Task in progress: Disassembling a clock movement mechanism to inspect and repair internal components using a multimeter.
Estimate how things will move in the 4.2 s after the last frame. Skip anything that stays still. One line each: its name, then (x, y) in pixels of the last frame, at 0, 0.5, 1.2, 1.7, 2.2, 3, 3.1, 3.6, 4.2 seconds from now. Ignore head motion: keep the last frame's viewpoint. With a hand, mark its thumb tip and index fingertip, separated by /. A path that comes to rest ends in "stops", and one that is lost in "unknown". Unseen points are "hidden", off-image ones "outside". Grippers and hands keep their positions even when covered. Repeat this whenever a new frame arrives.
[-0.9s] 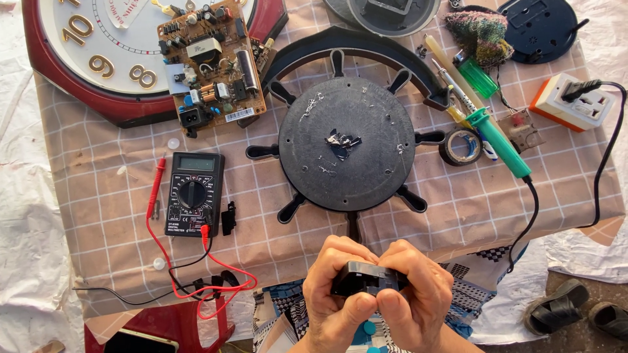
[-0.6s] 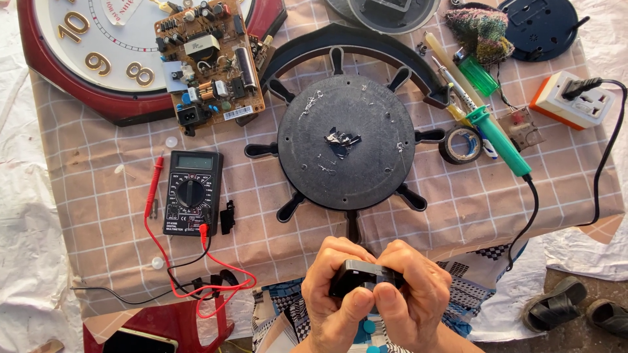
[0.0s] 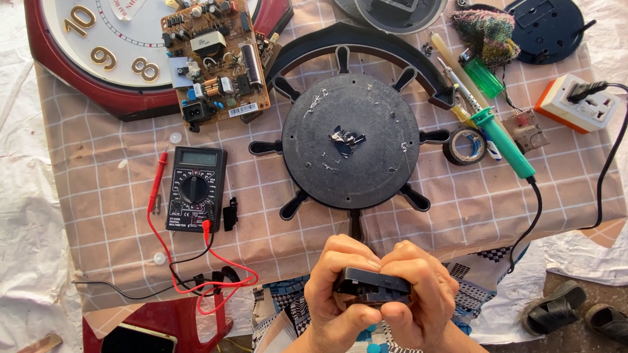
black clock movement housing: (372, 285) (359, 267) (355, 243) (342, 211) (328, 182) (355, 194) (357, 202) (359, 226) (358, 227)
translucent clock movement cover: (373, 293) (369, 276) (363, 260) (425, 193) (439, 160) (425, 162) stops
small white plastic gear: hidden hidden hidden (352, 240) (343, 213) hidden hidden hidden (369, 223)
left hand: (373, 308)/(373, 269) (352, 283)/(354, 255) (331, 252)/(353, 228) (313, 212)/(348, 195) (295, 185)/(335, 166) (323, 198)/(360, 175) (326, 203)/(357, 182) (334, 224)/(360, 213) (328, 221)/(369, 211)
right hand: (393, 305)/(381, 275) (378, 295)/(413, 272) (368, 264)/(384, 249) (439, 201)/(432, 204) (442, 161)/(456, 147) (374, 232)/(367, 223) (387, 229)/(381, 224) (369, 198)/(371, 194) (424, 183)/(423, 169)

